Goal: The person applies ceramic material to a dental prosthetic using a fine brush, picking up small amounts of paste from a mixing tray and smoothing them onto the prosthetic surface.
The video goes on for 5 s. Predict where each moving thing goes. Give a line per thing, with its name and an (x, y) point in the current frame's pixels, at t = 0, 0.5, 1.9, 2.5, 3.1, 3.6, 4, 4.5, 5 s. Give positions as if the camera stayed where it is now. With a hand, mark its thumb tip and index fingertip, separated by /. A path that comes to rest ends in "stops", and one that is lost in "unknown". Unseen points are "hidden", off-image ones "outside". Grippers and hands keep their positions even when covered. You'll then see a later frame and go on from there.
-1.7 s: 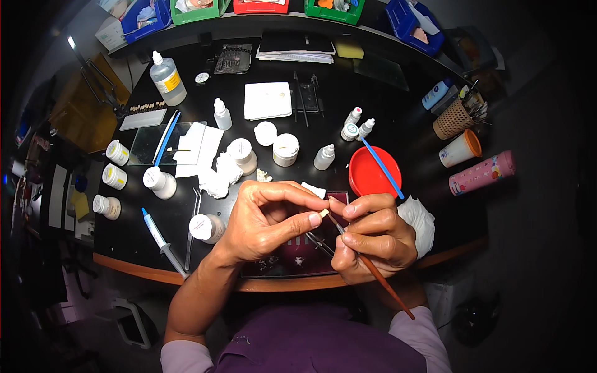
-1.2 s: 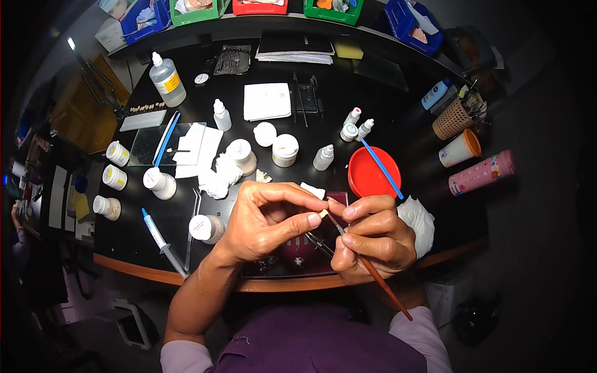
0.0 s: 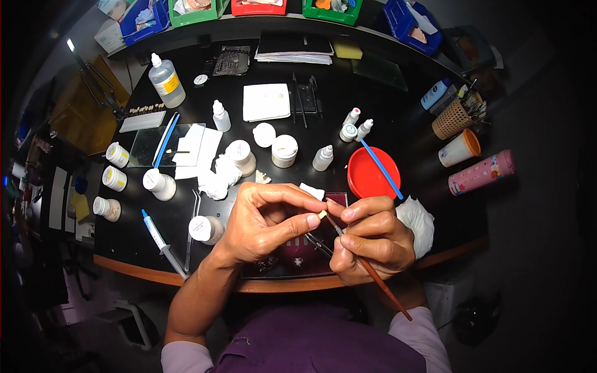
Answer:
fine brush with wooden handle: (368, 267) (369, 267) (370, 266) (372, 270) (335, 299) (386, 262) (408, 203) (438, 257) (405, 248)
small ivory dental crown: (322, 214) (322, 215) hidden (324, 220) (314, 183) (308, 186) (311, 191) (317, 200) (318, 201)
right hand: (336, 231)/(341, 237) (338, 232)/(344, 237) (336, 233)/(345, 235) (343, 236)/(353, 241) (317, 275)/(320, 274) (361, 235)/(370, 238) (386, 186)/(393, 190) (424, 240)/(428, 240) (380, 223)/(380, 212)

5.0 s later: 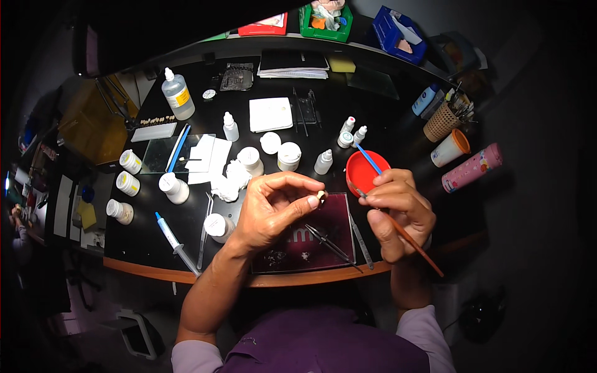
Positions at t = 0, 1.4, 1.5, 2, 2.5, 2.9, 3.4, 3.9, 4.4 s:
fine brush with wooden handle: (399, 229) (421, 259) (425, 262) (404, 240) (384, 235) stops
small ivory dental crown: (321, 195) (318, 195) (316, 195) (324, 201) (327, 206) stops
left hand: (316, 199)/(319, 185) (315, 200)/(317, 186) (313, 200)/(315, 186) (318, 204)/(322, 190) (320, 210)/(323, 196) stops
right hand: (376, 209)/(375, 198) (409, 235)/(413, 235) (409, 236)/(413, 237) (383, 220)/(388, 210) (353, 213)/(362, 207) (350, 216)/(361, 213) (350, 219)/(362, 214) (347, 218)/(359, 215) (350, 222)/(363, 217)

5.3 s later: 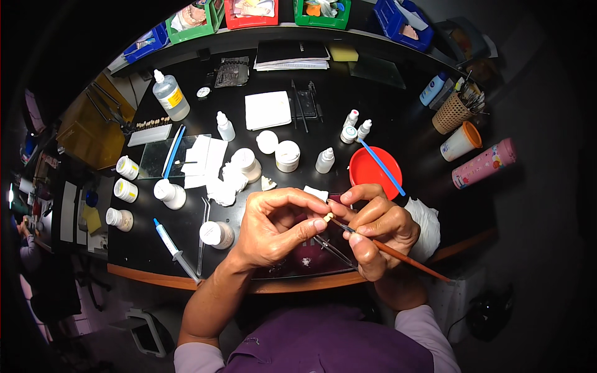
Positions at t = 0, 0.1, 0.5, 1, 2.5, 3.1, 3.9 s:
fine brush with wooden handle: (390, 250) (390, 251) (391, 250) (393, 234) (363, 241) (382, 227) (378, 229)
left hand: (320, 222)/(324, 207) (321, 222)/(324, 207) (321, 224)/(323, 208) (319, 221)/(323, 203) (318, 211)/(321, 187) (322, 220)/(328, 200) (322, 223)/(327, 207)
right hand: (352, 228)/(365, 226) (351, 229)/(364, 227) (354, 230)/(366, 227) (368, 213)/(371, 205) (327, 215)/(334, 206) (336, 219)/(347, 198) (335, 217)/(344, 200)

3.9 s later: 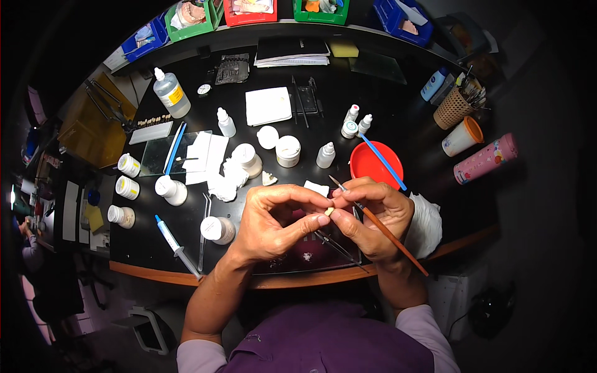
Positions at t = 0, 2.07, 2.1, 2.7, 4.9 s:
fine brush with wooden handle: (379, 224) (367, 287) (357, 290) (355, 289) (381, 227)
small ivory dental crown: (329, 212) (297, 158) (296, 158) (303, 162) (324, 201)
left hand: (323, 218)/(327, 201) (297, 170)/(292, 153) (296, 170)/(291, 152) (303, 177)/(296, 163) (319, 208)/(319, 193)
right hand: (336, 211)/(344, 194) (363, 273)/(363, 266) (351, 275)/(353, 268) (333, 272)/(333, 267) (347, 176)/(354, 166)

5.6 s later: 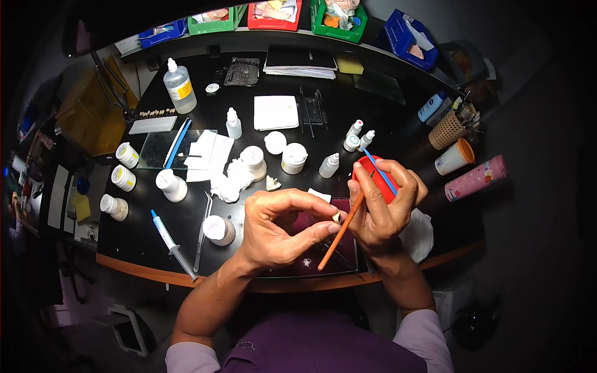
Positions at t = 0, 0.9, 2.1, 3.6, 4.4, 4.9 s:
fine brush with wooden handle: (347, 222) (379, 230) (372, 230) (389, 217) (281, 200) (355, 203)
small ivory dental crown: (336, 217) (336, 210) (330, 200) (276, 156) (181, 136) (288, 167)
small crumpled white tissue: (235, 176) (235, 176) (235, 176) hidden (242, 173) (297, 157)
left hand: (332, 223)/(332, 208) (328, 216)/(334, 203) (324, 203)/(329, 193) (268, 165)/(268, 153) (180, 149)/(171, 137) (281, 169)/(283, 161)
right hand: (353, 181)/(361, 162) (343, 209)/(361, 202) (344, 210)/(371, 200) (369, 176)/(356, 170) (262, 170)/(278, 174) (316, 161)/(341, 170)

